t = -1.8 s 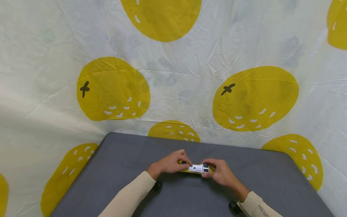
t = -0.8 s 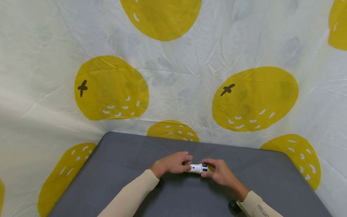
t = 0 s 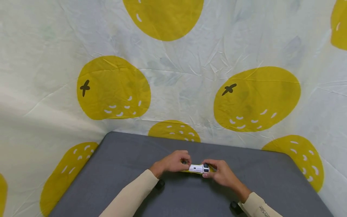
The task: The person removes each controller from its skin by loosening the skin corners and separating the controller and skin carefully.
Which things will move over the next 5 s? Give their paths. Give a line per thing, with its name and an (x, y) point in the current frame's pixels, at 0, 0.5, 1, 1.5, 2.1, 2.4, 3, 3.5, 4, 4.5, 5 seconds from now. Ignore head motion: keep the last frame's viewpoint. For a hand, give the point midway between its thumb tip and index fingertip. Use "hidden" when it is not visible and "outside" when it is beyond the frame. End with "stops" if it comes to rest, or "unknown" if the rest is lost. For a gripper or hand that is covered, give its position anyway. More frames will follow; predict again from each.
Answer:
left hand: (192, 168) (192, 169) (192, 167) (190, 163) (187, 164) (186, 164) (183, 166) (186, 167) (191, 170) (193, 173) (193, 173)

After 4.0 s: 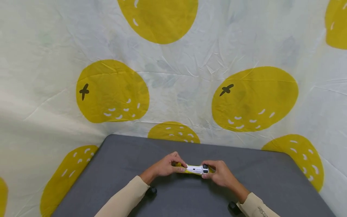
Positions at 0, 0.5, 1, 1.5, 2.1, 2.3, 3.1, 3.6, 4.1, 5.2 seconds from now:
left hand: (189, 170) (192, 174) (192, 174) (191, 173) (186, 170) (184, 169) (179, 171) (178, 172) (182, 167) (190, 164)

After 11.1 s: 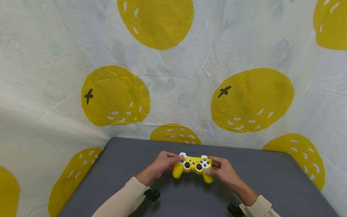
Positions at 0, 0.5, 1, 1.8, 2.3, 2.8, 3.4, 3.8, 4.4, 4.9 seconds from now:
left hand: (186, 159) (186, 162) (186, 161) (186, 162) (185, 163) (186, 164) (186, 165) stops

